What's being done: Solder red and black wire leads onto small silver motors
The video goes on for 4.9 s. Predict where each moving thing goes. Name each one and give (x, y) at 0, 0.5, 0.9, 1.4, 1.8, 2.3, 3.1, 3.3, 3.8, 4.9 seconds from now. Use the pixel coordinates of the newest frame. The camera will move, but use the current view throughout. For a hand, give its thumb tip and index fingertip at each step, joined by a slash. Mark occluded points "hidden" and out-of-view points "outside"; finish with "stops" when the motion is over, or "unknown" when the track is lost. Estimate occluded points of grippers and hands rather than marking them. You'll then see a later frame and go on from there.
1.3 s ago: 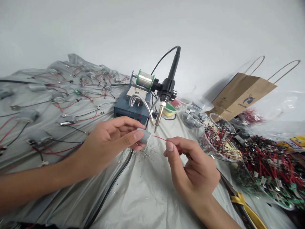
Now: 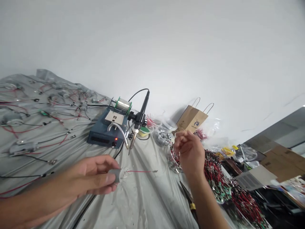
small silver motor: (115, 176) (115, 172) (114, 169) (113, 172) (114, 172) (115, 157) (119, 153) stops
red wire lead with metal tab: (141, 171) (138, 171) (138, 169) (141, 174) (140, 176) (133, 158) (137, 159) (137, 160) (137, 162) (135, 163)
left hand: (116, 172)/(116, 168) (115, 176)/(118, 167) (115, 171)/(118, 161) (114, 177)/(120, 161) (115, 180)/(119, 161) (117, 158)/(117, 150) (122, 156)/(120, 146) (122, 157)/(120, 146) (122, 156)/(121, 145) (121, 153)/(122, 144)
right hand: (188, 128)/(173, 134) (168, 132)/(170, 132) (174, 146)/(176, 146) (179, 142)/(179, 144) (168, 155)/(162, 157) (136, 161)/(131, 165) (139, 165)/(137, 161) (140, 166)/(136, 162) (139, 167)/(136, 163) (138, 168)/(134, 163)

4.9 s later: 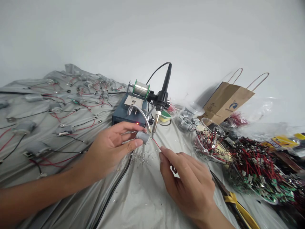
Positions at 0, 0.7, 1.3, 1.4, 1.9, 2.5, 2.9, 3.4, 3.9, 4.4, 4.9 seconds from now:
small silver motor: (142, 137) (142, 137) (141, 137) (141, 139) (139, 145) (141, 141) stops
red wire lead with metal tab: (161, 149) (162, 150) (168, 148) (170, 146) (172, 140) (167, 137) (170, 139) (170, 142) stops
left hand: (144, 139)/(144, 129) (144, 139)/(143, 129) (142, 139)/(141, 131) (143, 138)/(141, 133) (143, 137)/(138, 138) (143, 139)/(140, 136) (144, 142)/(142, 133) stops
right hand: (164, 155)/(159, 150) (165, 155)/(162, 151) (171, 153)/(169, 150) (173, 151)/(171, 148) (175, 143)/(173, 142) (169, 140)/(168, 140) (172, 142)/(171, 143) (172, 145)/(171, 145) stops

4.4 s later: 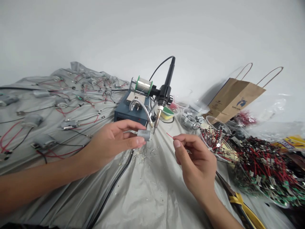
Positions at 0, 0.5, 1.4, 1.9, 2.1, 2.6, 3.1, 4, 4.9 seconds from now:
red wire lead with metal tab: (173, 138) (174, 138) (170, 140) (170, 139) (170, 139) (169, 139) (169, 140) (169, 140) (164, 138)
right hand: (175, 140)/(173, 141) (176, 140)/(174, 141) (171, 143)/(170, 143) (172, 142)/(171, 142) (172, 142)/(171, 142) (172, 143)/(170, 143) (171, 143)/(169, 144) (171, 143)/(169, 144) (168, 142)/(164, 140)

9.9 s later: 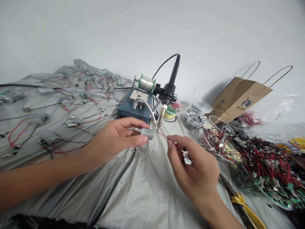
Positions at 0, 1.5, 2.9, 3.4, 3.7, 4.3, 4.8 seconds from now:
small silver motor: (147, 134) (147, 134) (146, 143) (146, 141) (147, 137) (148, 133) (147, 133)
red wire lead with metal tab: (167, 137) (167, 139) (165, 150) (163, 148) (164, 141) (165, 138) (164, 139)
left hand: (149, 137)/(149, 128) (149, 138)/(149, 127) (144, 146)/(148, 136) (146, 147)/(146, 134) (149, 141)/(147, 131) (149, 136)/(147, 127) (149, 134)/(148, 126)
right hand: (171, 142)/(167, 140) (171, 144)/(166, 142) (169, 154)/(165, 154) (165, 151)/(162, 150) (166, 145)/(163, 144) stops

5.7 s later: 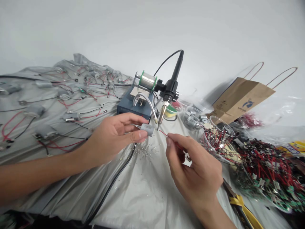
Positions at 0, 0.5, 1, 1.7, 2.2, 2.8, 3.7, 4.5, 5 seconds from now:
small silver motor: (148, 130) (148, 129) (148, 130) (148, 129) (148, 129) (147, 130) (147, 134) (148, 144) (143, 155)
red wire lead with metal tab: (167, 135) (167, 135) (166, 135) (167, 135) (166, 135) (166, 135) (167, 139) (170, 146) (165, 171)
left hand: (149, 131)/(148, 123) (150, 131)/(149, 123) (150, 132)/(148, 123) (149, 131)/(148, 123) (149, 130)/(148, 123) (150, 132)/(150, 124) (147, 139)/(148, 128) (146, 147)/(145, 137) (144, 153)/(143, 143)
right hand: (170, 140)/(167, 137) (171, 140)/(166, 137) (170, 139)/(167, 137) (170, 138)/(167, 136) (169, 139)/(165, 138) (169, 139)/(165, 139) (172, 143)/(168, 142) (173, 149)/(169, 152) unknown

